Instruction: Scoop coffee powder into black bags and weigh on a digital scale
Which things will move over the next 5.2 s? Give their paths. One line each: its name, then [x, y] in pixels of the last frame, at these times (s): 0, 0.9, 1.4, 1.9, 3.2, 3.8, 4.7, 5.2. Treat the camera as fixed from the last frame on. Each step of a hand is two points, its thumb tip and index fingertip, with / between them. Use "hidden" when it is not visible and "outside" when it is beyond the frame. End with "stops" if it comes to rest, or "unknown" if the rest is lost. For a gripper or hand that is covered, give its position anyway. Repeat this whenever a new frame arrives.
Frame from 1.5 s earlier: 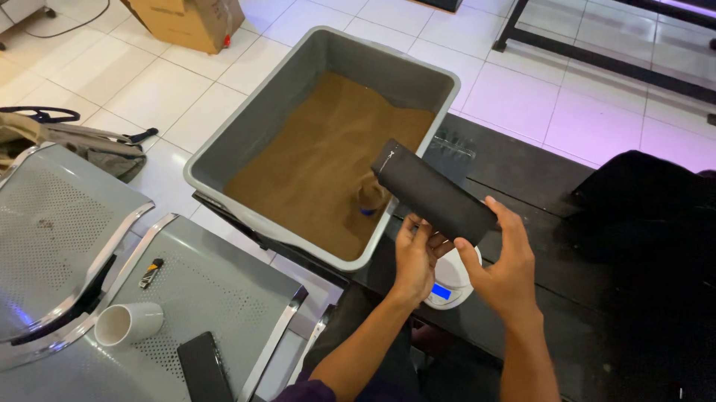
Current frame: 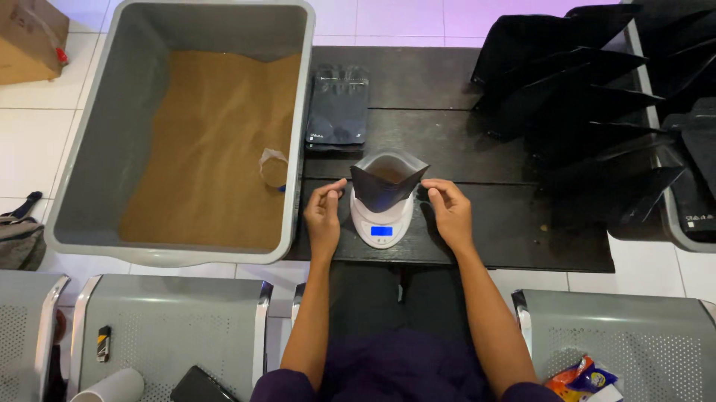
black stand-up pouch: [386, 185] [362, 171] [310, 143] [310, 141] [382, 187] [382, 187] [329, 147] [311, 141]
left hand: [333, 191]/[340, 186] [343, 185]/[347, 183] [328, 167]/[319, 161] [331, 164]/[323, 158] [323, 194]/[322, 179] [330, 192]/[326, 178] [329, 171]/[327, 164] [331, 164]/[326, 161]
right hand: [430, 187]/[424, 185] [402, 185]/[400, 184] [345, 182]/[355, 128] [344, 177]/[346, 120] [438, 188]/[433, 177] [429, 190]/[424, 182] [358, 196]/[377, 141] [346, 171]/[349, 111]

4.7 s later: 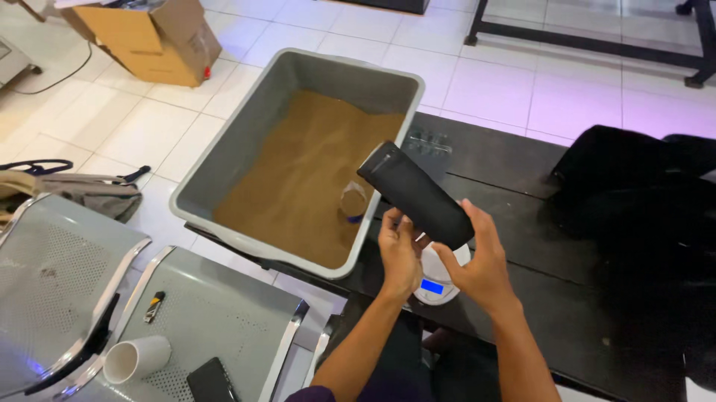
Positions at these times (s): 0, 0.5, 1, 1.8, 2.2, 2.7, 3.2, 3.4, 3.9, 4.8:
black stand-up pouch: [416, 197] [406, 187] [409, 187] [450, 245] [450, 244] [452, 242] [532, 292] [551, 305] [561, 300] [574, 305]
left hand: [407, 217]/[406, 211] [413, 211]/[408, 208] [408, 215]/[399, 208] [408, 239]/[411, 228] [397, 234]/[401, 226] [420, 240]/[417, 223] [509, 259]/[514, 259] [539, 275]/[551, 272] [565, 294]/[570, 287] [584, 302]/[586, 295]
right hand: [433, 244]/[466, 202] [433, 219]/[454, 171] [438, 225]/[458, 187] [490, 261]/[491, 250] [498, 261]/[493, 254] [485, 256]/[490, 244] [581, 294]/[572, 305] [593, 307]/[589, 321] [558, 297]/[571, 295] [569, 301]/[580, 301]

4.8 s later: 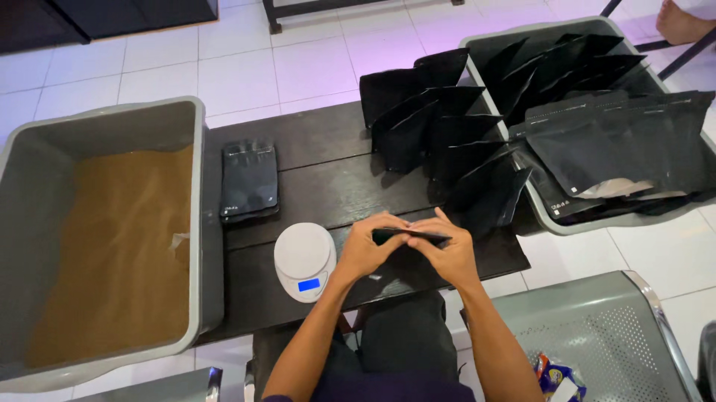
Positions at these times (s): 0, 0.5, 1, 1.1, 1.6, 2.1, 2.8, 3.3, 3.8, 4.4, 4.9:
black stand-up pouch: [407, 241] [404, 240] [392, 198] [401, 179] [390, 173] stops
black stand-up pouch: [249, 178] [249, 178] [249, 178] [249, 178] [249, 178] [245, 169] [316, 224] [294, 239] [299, 248] [320, 239] [324, 216]
left hand: [411, 236]/[409, 229] [392, 232]/[397, 225] [382, 189]/[382, 183] [392, 172]/[393, 163] [370, 193]/[366, 177] [221, 289]/[227, 276] [267, 245]/[260, 230] [334, 263]/[329, 269] [348, 275]/[330, 282] [346, 272]/[336, 253] [352, 271]/[317, 234]
right hand: [405, 239]/[411, 234] [431, 231]/[428, 225] [412, 246]/[424, 214] [408, 240]/[419, 209] [365, 216]/[366, 196] [255, 206]/[252, 194] [368, 196]/[358, 203] [322, 274]/[326, 250] [354, 279]/[346, 259] [371, 245]/[356, 234] [377, 258]/[385, 269]

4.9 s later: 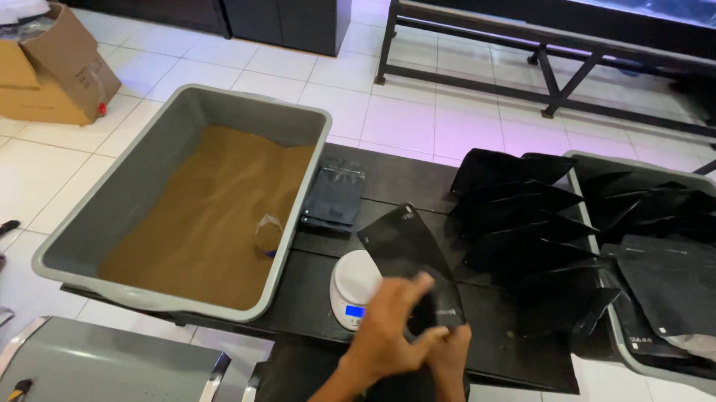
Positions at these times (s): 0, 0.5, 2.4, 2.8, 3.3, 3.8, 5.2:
black stand-up pouch: [411, 262] [424, 280] [417, 213] [425, 212] [414, 220] [404, 238] [394, 257]
left hand: [444, 326]/[427, 278] [383, 241]/[379, 231] [365, 177]/[355, 188] [369, 174]/[366, 178] [363, 194]/[361, 195] [358, 214]/[347, 214] [340, 256]/[336, 254]
right hand: [433, 322]/[436, 336] [436, 320]/[444, 330] [436, 220]/[439, 217] [437, 221]/[452, 239] [441, 236]/[449, 249] [421, 264]/[428, 233] [414, 273]/[429, 288]

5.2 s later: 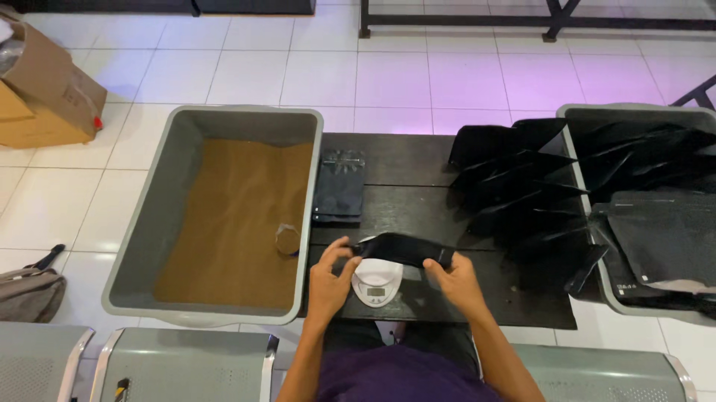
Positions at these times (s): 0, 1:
black stand-up pouch: [405, 250] [304, 235]
left hand: [356, 259]/[353, 258] [319, 276]/[306, 193]
right hand: [425, 259]/[440, 271] [311, 255]/[323, 241]

